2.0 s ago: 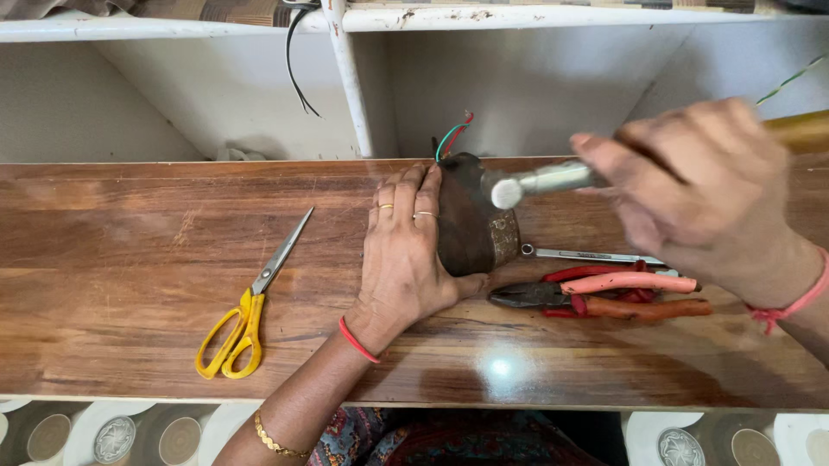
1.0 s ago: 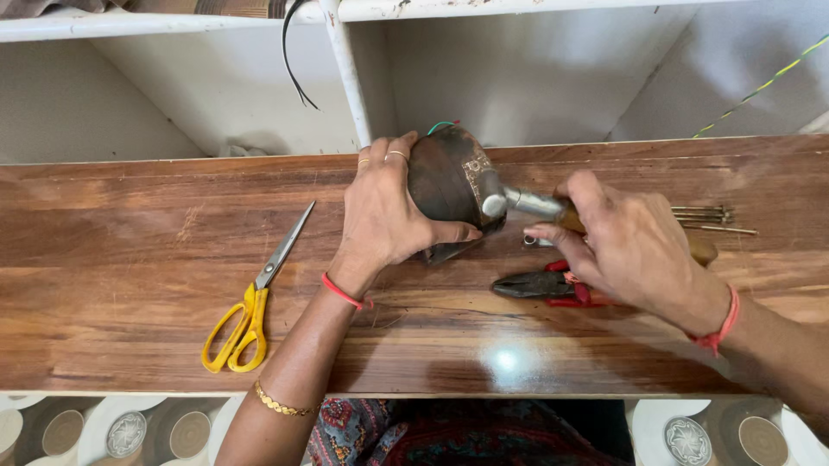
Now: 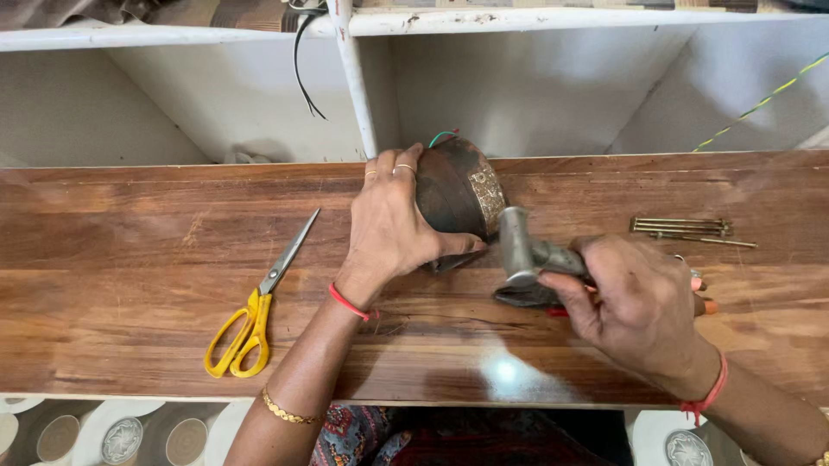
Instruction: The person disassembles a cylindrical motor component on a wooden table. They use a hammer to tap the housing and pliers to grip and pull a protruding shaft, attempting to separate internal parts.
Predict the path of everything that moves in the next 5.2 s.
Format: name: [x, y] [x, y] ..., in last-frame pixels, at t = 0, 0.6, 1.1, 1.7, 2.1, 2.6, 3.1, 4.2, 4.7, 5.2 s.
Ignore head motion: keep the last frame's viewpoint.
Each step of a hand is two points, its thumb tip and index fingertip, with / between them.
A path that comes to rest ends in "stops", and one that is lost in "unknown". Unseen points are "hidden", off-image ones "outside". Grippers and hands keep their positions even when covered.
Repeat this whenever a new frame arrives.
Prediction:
black cylindrical electric motor with wires: [453, 197] [467, 208] [476, 216] [477, 222] [487, 241] [483, 232] [469, 205] [472, 217] stops
hammer with wooden handle: [583, 267] [588, 278] [626, 230] [627, 271] [623, 285] [616, 295] [604, 275] [614, 274] [608, 258] [642, 238]
left hand: [478, 247]/[414, 147] [486, 255]/[416, 160] [496, 276]/[427, 177] [504, 277]/[426, 185] [515, 303]/[456, 209] [509, 293]/[421, 206] [485, 261]/[424, 173] [492, 288]/[445, 200] [492, 275]/[444, 193] [483, 282]/[445, 198]
right hand: [547, 278]/[582, 265] [543, 282]/[575, 272] [566, 231]/[603, 229] [584, 263]/[627, 269] [589, 272]/[618, 287] [581, 284]/[603, 287] [565, 267]/[586, 274] [568, 254]/[586, 259] [568, 228]/[578, 234] [573, 240]/[602, 232]

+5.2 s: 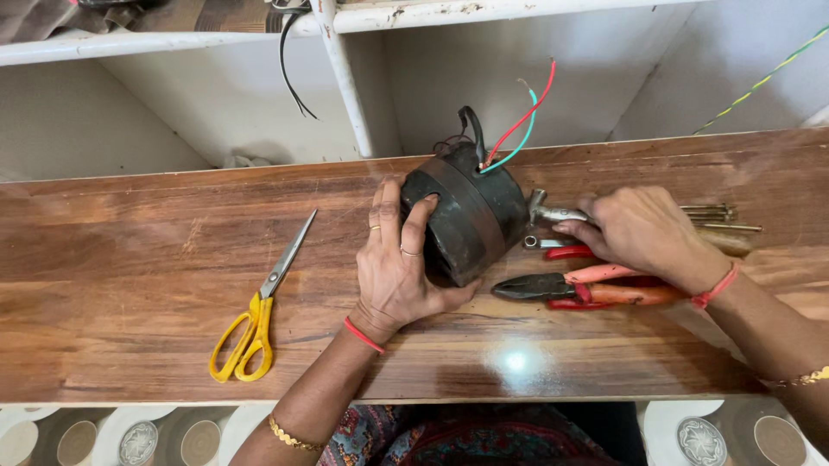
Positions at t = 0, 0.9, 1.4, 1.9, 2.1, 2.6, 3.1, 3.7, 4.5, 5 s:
black cylindrical electric motor with wires: [464, 214] [479, 229] [477, 228] [475, 223] [473, 222] [475, 224] [472, 223] [473, 223] [476, 226] [471, 231]
hammer with wooden handle: [635, 224] [660, 229] stops
yellow-handled scissors: [262, 298] [262, 298] [262, 298] [262, 298] [262, 298] [262, 298] [262, 298] [262, 298] [270, 296] [308, 289]
left hand: [475, 278]/[430, 195] [487, 305]/[434, 182] [472, 293]/[447, 167] [457, 269]/[445, 163] [454, 273]/[445, 166] [453, 271]/[446, 166] [450, 272]/[443, 163] [449, 274]/[441, 165] [312, 265]/[297, 236] [313, 267]/[309, 224]
right hand: [567, 230]/[595, 221] [534, 276]/[485, 154] [522, 276]/[492, 144] [526, 272]/[495, 150] [527, 272]/[498, 148] [529, 276]/[499, 152] [528, 271]/[498, 152] [530, 273]/[499, 150] [526, 275]/[496, 150] [522, 277]/[491, 154]

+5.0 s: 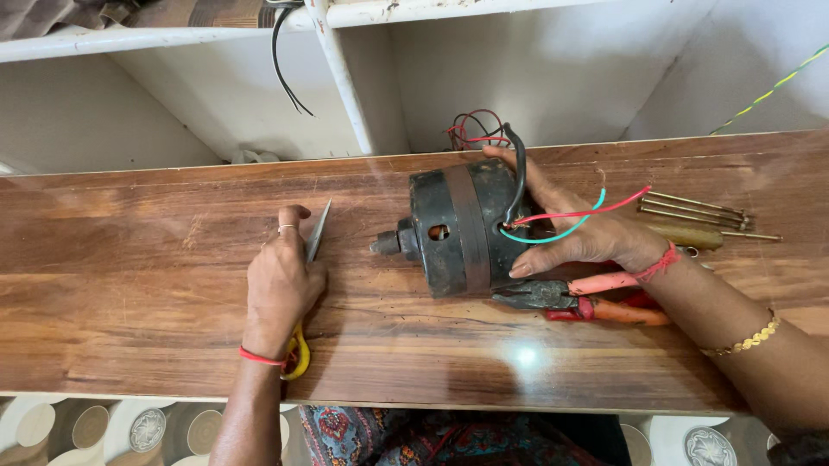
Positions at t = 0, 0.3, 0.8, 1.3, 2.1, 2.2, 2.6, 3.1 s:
yellow-handled scissors: [301, 285] [314, 305] [389, 303] [396, 309] [339, 288] stops
left hand: [308, 262]/[304, 218] [324, 245]/[336, 224] [389, 240]/[399, 185] [409, 259]/[421, 209] [338, 236]/[347, 213] [346, 233]/[350, 210] [396, 202]/[386, 184] [463, 230]/[424, 161]
right hand: [519, 280]/[490, 148] [519, 277]/[490, 147] [517, 277]/[489, 144] [519, 274]/[491, 144] [527, 265]/[493, 150] [533, 261]/[495, 150] [570, 251]/[587, 235] [543, 250]/[552, 229]

